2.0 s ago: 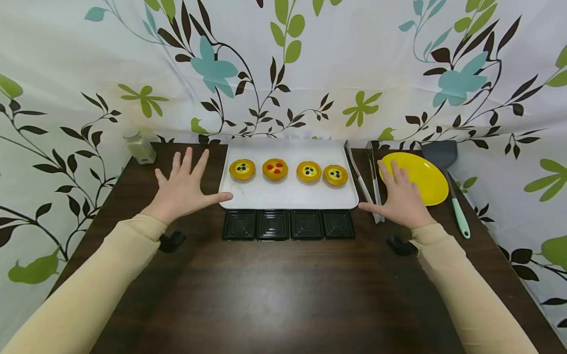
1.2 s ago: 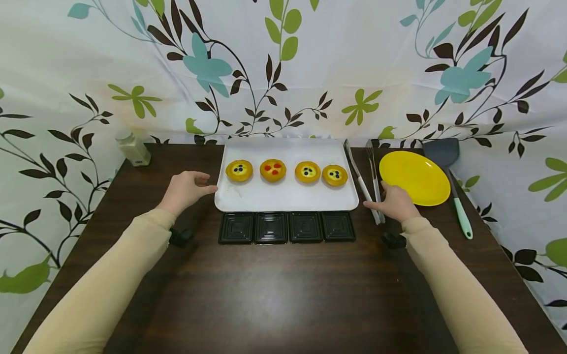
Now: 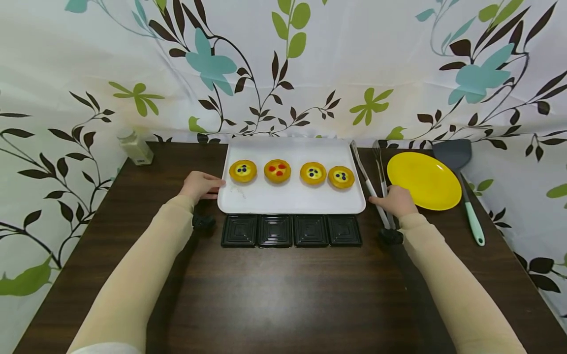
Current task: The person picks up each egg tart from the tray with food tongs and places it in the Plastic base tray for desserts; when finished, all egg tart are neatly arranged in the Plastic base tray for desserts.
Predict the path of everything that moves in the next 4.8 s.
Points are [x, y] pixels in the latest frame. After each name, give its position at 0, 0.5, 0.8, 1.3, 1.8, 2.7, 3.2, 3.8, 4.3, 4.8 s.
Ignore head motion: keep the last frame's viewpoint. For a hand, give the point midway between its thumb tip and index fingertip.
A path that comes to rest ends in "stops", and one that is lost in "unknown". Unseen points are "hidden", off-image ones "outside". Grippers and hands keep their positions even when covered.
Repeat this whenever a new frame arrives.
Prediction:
metal food tongs: [376, 182] [380, 179] [382, 177] [390, 173] [384, 194] [374, 198] [372, 195] [373, 195] [380, 208] [390, 227]
egg tart with blueberries: [341, 177] [341, 177] [341, 177] [341, 177] [341, 177] [341, 177] [341, 177] [341, 177] [345, 187] [352, 204]
right hand: [380, 198] [388, 195] [391, 191] [403, 190] [405, 212] [393, 212] [389, 209] [390, 209] [400, 224] [413, 244]

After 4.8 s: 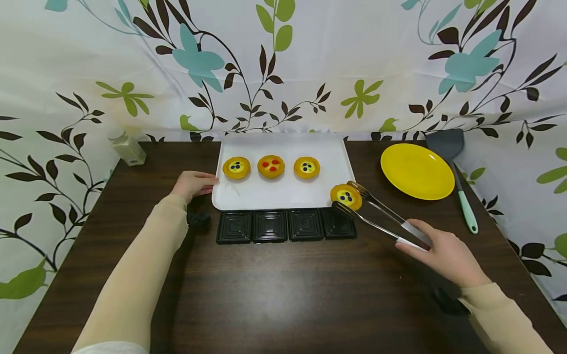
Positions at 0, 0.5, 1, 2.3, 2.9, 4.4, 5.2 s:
metal food tongs: [383, 219] [383, 236] [380, 237] [355, 190] [342, 180] [342, 192] [344, 223]
egg tart with blueberries: [346, 198] [344, 214] [341, 218] stops
egg tart with blueberries: [307, 168] [307, 168] [307, 168] [307, 168] [307, 168] [304, 178] [302, 209]
right hand: [406, 235] [404, 253] [402, 255] [375, 206] [358, 192] [360, 206] [365, 237]

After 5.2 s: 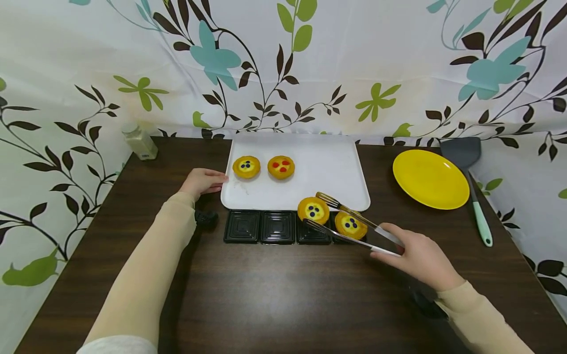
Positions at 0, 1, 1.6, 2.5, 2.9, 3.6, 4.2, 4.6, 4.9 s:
metal food tongs: [355, 228] [354, 241] [355, 239] [350, 201] [333, 185] [317, 177] [319, 178] [323, 182] [324, 189]
egg tart with blueberries: [313, 211] [312, 225] stops
right hand: [377, 244] [376, 256] [377, 254] [369, 217] [352, 198] [336, 185] [337, 186] [342, 192] [346, 201]

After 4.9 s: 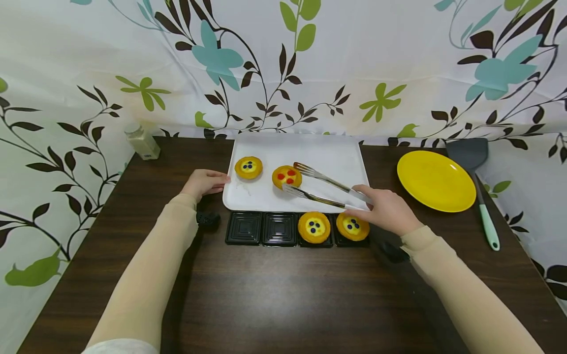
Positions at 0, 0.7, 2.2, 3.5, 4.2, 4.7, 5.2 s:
metal food tongs: [327, 191] [327, 213] [327, 234] [321, 200] [290, 171] [284, 168] [284, 169]
egg tart with red berries: [286, 178] [284, 200] [280, 224] stops
right hand: [349, 203] [353, 226] [351, 246] [342, 211] [307, 177] [299, 173] [301, 173]

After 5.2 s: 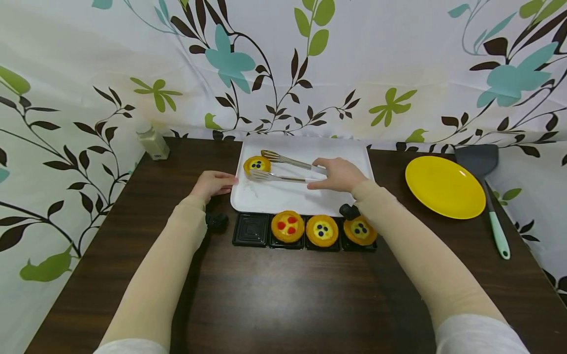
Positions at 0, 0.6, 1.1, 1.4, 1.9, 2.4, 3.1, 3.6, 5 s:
metal food tongs: [292, 171] [300, 178] [304, 196] [302, 208] [296, 220] [292, 225] [292, 226] [293, 226] [340, 183]
egg tart with blueberries: [257, 167] [261, 172] [261, 190] [257, 203] [253, 216] [250, 223] stops
right hand: [309, 176] [320, 186] [325, 205] [323, 216] [320, 228] [317, 233] [317, 233] [317, 233] [356, 204]

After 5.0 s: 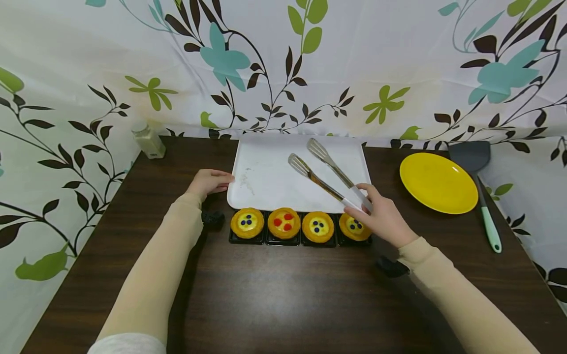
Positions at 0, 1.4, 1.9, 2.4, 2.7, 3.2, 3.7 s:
metal food tongs: [335, 180] [386, 181] stops
right hand: [351, 200] [393, 190] [392, 189] [391, 191] [389, 193] stops

